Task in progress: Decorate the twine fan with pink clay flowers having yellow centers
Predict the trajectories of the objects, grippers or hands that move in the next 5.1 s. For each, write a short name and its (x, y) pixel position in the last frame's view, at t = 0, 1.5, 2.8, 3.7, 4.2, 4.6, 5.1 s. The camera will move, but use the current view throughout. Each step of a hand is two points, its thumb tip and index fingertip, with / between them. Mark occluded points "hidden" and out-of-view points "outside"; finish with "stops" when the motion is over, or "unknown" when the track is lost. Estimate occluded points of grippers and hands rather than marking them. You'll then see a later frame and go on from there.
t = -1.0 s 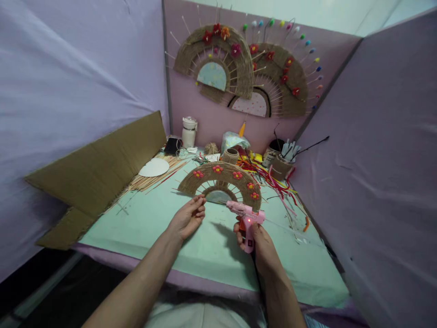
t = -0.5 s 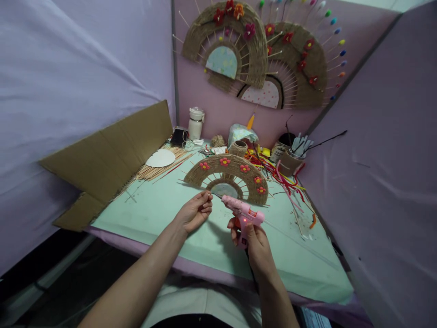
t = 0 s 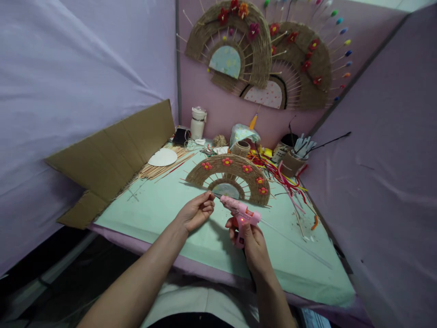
pink hot glue gun: (242, 216) (234, 216) (234, 216) (268, 211) stops
short thin wooden stick: (214, 195) (210, 195) (209, 195) (180, 162) (187, 160) stops
left hand: (210, 193)/(208, 193) (209, 190)/(209, 196) (209, 192)/(209, 198) (182, 154)/(178, 163) (192, 157)/(189, 160) stops
right hand: (244, 219)/(227, 224) (234, 224)/(221, 227) (234, 224)/(223, 231) (272, 215)/(257, 210) stops

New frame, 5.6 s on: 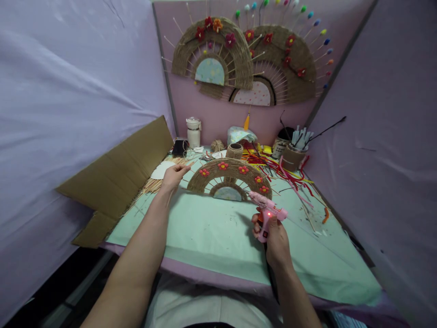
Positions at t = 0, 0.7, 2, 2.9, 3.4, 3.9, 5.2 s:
left hand: (192, 166)/(189, 170) (191, 166)/(189, 170) (190, 167)/(189, 170) (191, 168)/(189, 169) (191, 168)/(188, 169) (172, 166)/(168, 168) (165, 168)/(163, 169)

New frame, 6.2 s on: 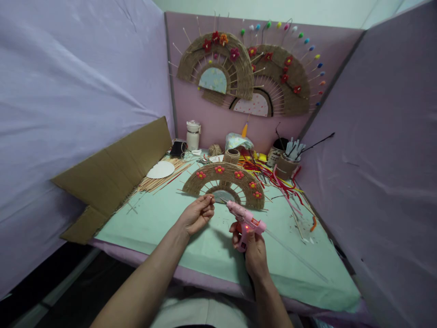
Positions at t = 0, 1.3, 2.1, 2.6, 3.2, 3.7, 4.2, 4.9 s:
short thin wooden stick: (215, 200) (216, 203) (216, 204) (216, 204) (216, 203) (209, 199) (193, 162) (198, 163)
left hand: (213, 197)/(212, 197) (214, 199)/(209, 204) (213, 201)/(209, 205) (213, 200)/(209, 204) (213, 200)/(209, 204) (207, 195)/(202, 201) (196, 160)/(191, 161) (202, 161)/(197, 162)
right hand: (249, 228)/(231, 230) (244, 232)/(227, 233) (241, 233)/(227, 237) (241, 233)/(228, 239) (241, 232)/(228, 238) (245, 233)/(230, 235) (249, 231)/(231, 233) (247, 230)/(231, 232)

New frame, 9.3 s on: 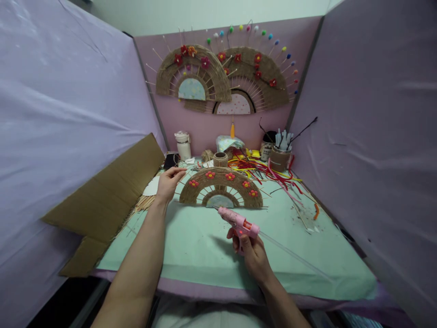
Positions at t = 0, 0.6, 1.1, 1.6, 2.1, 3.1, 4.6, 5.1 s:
short thin wooden stick: hidden (166, 162) (211, 207) (211, 207) (208, 210) (211, 208) (207, 211) (208, 212)
left hand: (186, 171)/(186, 170) (165, 163)/(165, 164) (208, 217)/(204, 206) (206, 216)/(208, 206) (205, 212)/(208, 210) (208, 210)/(208, 207) (205, 208)/(205, 214) (205, 210)/(206, 212)

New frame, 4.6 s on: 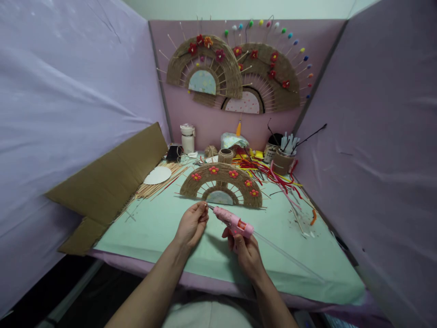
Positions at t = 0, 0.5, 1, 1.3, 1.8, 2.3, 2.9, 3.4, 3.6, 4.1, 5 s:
pink hot glue gun: (234, 223) (234, 223) (234, 223) (233, 222) (233, 222) (234, 222) (241, 222) (263, 216) stops
short thin wooden stick: (208, 205) (208, 206) (208, 206) (208, 205) (208, 205) (208, 205) (206, 202) (192, 152) (199, 155) (205, 159) (205, 159)
left hand: (206, 201)/(206, 207) (207, 203)/(206, 206) (207, 203)/(207, 206) (207, 203)/(207, 206) (206, 203)/(207, 206) (207, 203)/(206, 206) (204, 201)/(204, 206) (196, 150)/(191, 152) (202, 155)/(198, 156) (206, 159)/(201, 159) (206, 160)/(202, 159)
right hand: (235, 232)/(224, 238) (234, 231)/(223, 238) (234, 231)/(225, 240) (234, 232)/(226, 241) (234, 231)/(226, 241) (234, 231)/(226, 241) (244, 229)/(230, 237) (265, 223)/(251, 228) stops

